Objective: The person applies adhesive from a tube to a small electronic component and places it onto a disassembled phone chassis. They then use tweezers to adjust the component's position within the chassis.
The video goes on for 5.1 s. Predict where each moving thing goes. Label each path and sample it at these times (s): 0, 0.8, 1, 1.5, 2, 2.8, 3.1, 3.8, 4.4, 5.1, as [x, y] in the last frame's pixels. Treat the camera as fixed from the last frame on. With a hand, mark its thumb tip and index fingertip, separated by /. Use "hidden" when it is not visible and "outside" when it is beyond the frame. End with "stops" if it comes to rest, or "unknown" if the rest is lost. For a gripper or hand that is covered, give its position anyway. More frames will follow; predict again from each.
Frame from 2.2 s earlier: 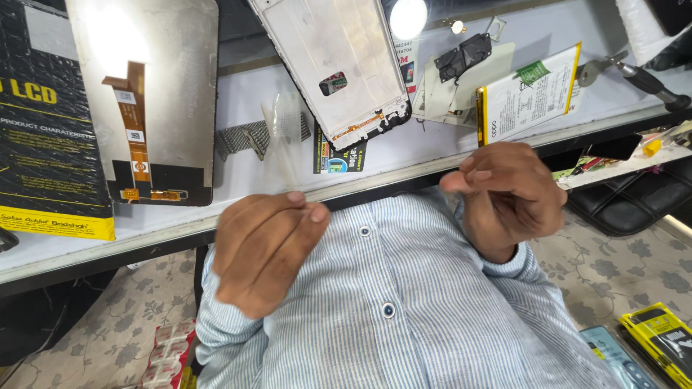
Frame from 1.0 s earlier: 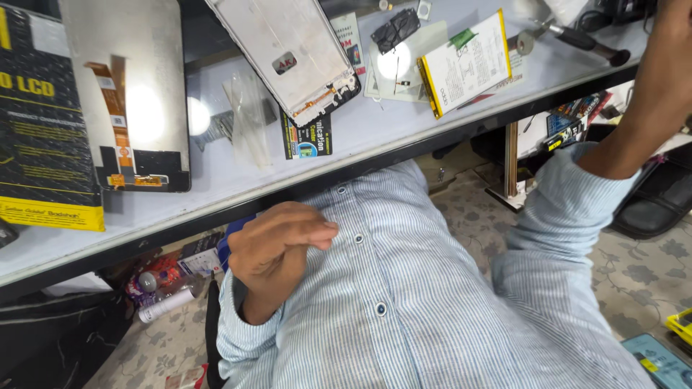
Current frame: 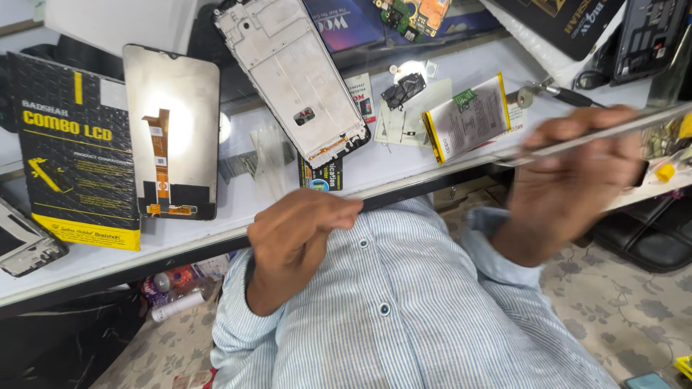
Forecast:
curved metal tweezers: [595, 135] [497, 141] [522, 120] [536, 96] [536, 93] [536, 139] [542, 157] [539, 190] [426, 256] [395, 232]
thin black rubber gasket: hidden hidden hidden hidden hidden hidden [410, 142] [406, 140] [352, 167] [348, 146]
left hand: [337, 209]/[349, 200] [342, 178]/[336, 172] [343, 174]/[336, 165] [418, 124]/[401, 70] [396, 117]/[388, 64] [420, 162]/[407, 121] [409, 152]/[400, 114] [375, 162]/[346, 123] [307, 200]/[282, 176] [320, 166]/[320, 130]
right hand: [590, 147]/[587, 132] [453, 126]/[461, 115] [475, 118]/[480, 109] [499, 102]/[499, 95] [505, 102]/[503, 96] [519, 139]/[528, 129] [517, 154]/[526, 144] [506, 173]/[522, 171] [402, 232]/[410, 236] [382, 218]/[388, 214]

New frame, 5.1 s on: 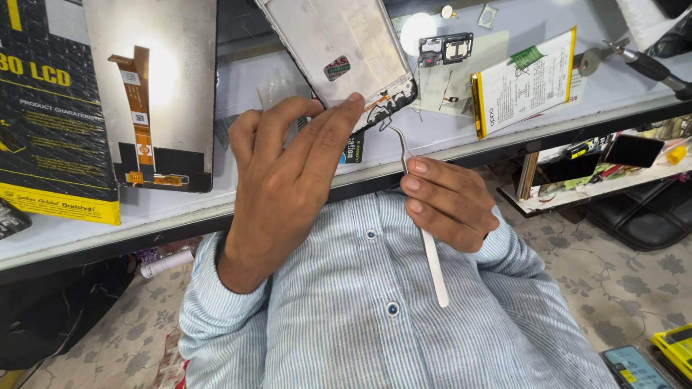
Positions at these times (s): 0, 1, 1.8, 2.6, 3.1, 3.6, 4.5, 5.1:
curved metal tweezers: [422, 221] [524, 187] [517, 230] [555, 166] [536, 161] [533, 175] [483, 39] [375, 27]
thin black rubber gasket: [381, 117] [396, 194] [383, 208] [358, 167] [372, 167] [363, 165] [399, 157] [373, 165]
white phone chassis: [333, 27] [333, 27] [333, 27] [333, 27] [333, 27] [333, 27] [333, 27] [322, 60]
left hand: [343, 140]/[350, 95] [353, 179]/[348, 126] [384, 189]/[387, 131] [379, 175]/[342, 129] [390, 186]/[374, 141] [392, 187]/[362, 128] [371, 148]/[363, 100] [342, 186]/[329, 129]
right hand: [406, 204]/[415, 201] [495, 178]/[523, 181] [481, 222]/[513, 220] [525, 165]/[550, 148] [497, 161]/[513, 137] [490, 175]/[505, 149] [475, 60]/[472, 28] [380, 73]/[379, 52]

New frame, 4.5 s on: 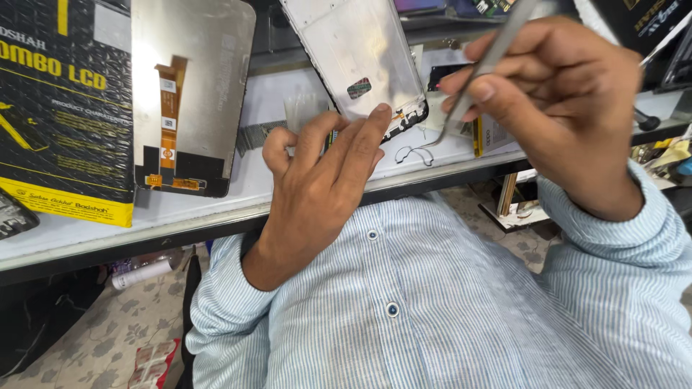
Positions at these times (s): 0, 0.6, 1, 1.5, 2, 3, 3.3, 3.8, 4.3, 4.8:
curved metal tweezers: [492, 56] [396, 41] [403, 40] [384, 52] [372, 63] [372, 72] [385, 72] [502, 125] [547, 159] [484, 158]
thin black rubber gasket: [414, 156] [386, 164] [375, 169] [365, 160] [366, 162] [365, 168] [362, 170] [363, 195] [362, 161] [362, 167]
white phone chassis: [355, 43] [370, 55] [367, 75] stops
left hand: [382, 150]/[381, 105] [354, 184]/[350, 128] [365, 196]/[321, 145] [361, 182]/[332, 141] [345, 183]/[320, 155] [354, 189]/[328, 149] [357, 191]/[328, 148] [356, 194]/[328, 151] [351, 175]/[318, 138] [347, 175]/[311, 137]
right hand: [485, 74]/[483, 47] [397, 81]/[397, 63] [398, 77]/[402, 60] [387, 88]/[376, 65] [378, 88]/[362, 68] [380, 97]/[369, 77] [386, 109]/[380, 85] [413, 131]/[422, 107] [567, 155]/[567, 131] [394, 191]/[447, 172]

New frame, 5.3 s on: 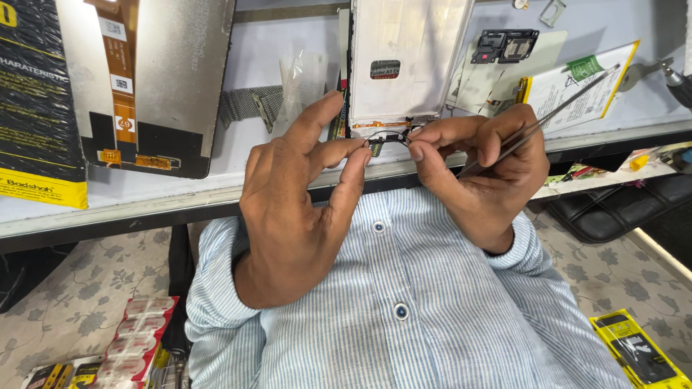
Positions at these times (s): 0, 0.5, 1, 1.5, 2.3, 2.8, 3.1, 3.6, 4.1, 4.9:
curved metal tweezers: [538, 123] [535, 115] [538, 105] [536, 82] [528, 73] [521, 74] [522, 72] [522, 66] [513, 70] [511, 80]
thin black rubber gasket: [387, 138] [389, 144] [393, 140] [394, 134] [390, 126] [386, 125] [390, 129] stops
left hand: [365, 153]/[325, 100] [356, 159]/[323, 116] [347, 159]/[320, 131] [386, 164]/[348, 114] [368, 146]/[362, 111] [351, 144]/[357, 119] [357, 153]/[356, 150] [371, 157]/[358, 140] [371, 153]/[352, 136] [376, 148]/[353, 136]
right hand: [423, 143]/[481, 153] [423, 145]/[482, 152] [426, 138]/[487, 135] [425, 132]/[486, 118] [423, 128]/[483, 112] [421, 128]/[478, 113] [418, 126]/[479, 108] [418, 131]/[474, 118] stops

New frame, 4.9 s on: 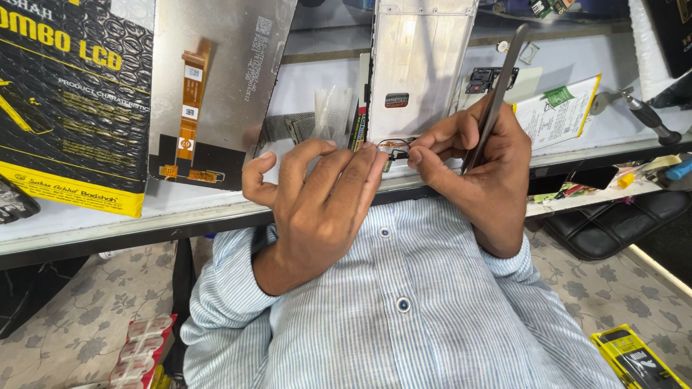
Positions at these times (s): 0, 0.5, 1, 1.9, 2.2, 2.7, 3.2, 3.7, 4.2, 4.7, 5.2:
curved metal tweezers: [495, 103] [507, 113] [580, 163] [554, 175] [543, 131] [482, 85] [413, 62] [395, 65] [391, 48] [397, 55] [386, 62]
thin black rubber gasket: [394, 147] [396, 144] [402, 147] [401, 159] [401, 165] [408, 177] [398, 161] [395, 159] [399, 162] [396, 169] [389, 175]
left hand: [386, 160]/[367, 149] [379, 157]/[366, 152] [388, 165]/[370, 157] [390, 170]/[375, 159] [394, 178]/[376, 165] [391, 184]/[370, 149] [381, 171]/[374, 143] [385, 173]/[372, 145] [381, 180]/[375, 154] [375, 186]/[378, 150] [371, 192]/[373, 155]
right hand: [421, 149]/[466, 138] [450, 142]/[474, 153] [569, 159]/[592, 144] [470, 150]/[461, 148] [481, 139]/[473, 125] [456, 109]/[456, 75] [406, 88]/[395, 64] [392, 97]/[376, 73] [404, 101]/[379, 80] [406, 106]/[379, 91] [398, 116]/[370, 92]

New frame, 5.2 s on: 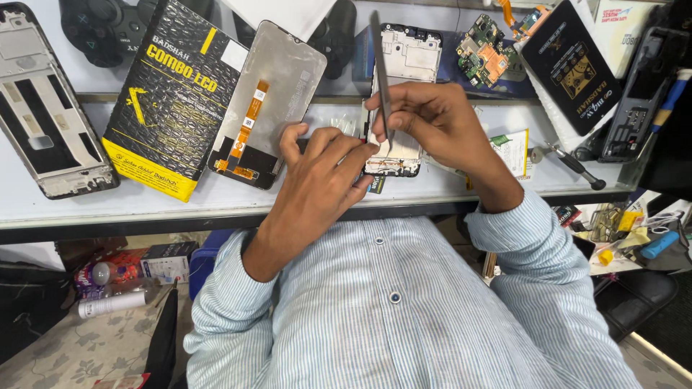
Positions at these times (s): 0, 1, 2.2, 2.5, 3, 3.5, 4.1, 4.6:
curved metal tweezers: [382, 84] [371, 74] [364, 78] [364, 81] [368, 81] stops
left hand: [371, 182]/[373, 148] [369, 178]/[364, 156] [371, 177]/[365, 153] [371, 176]/[365, 156] [359, 180]/[363, 170] [361, 180]/[367, 167] stops
right hand: [390, 120]/[371, 103] [379, 114]/[362, 97] [373, 115]/[358, 94] stops

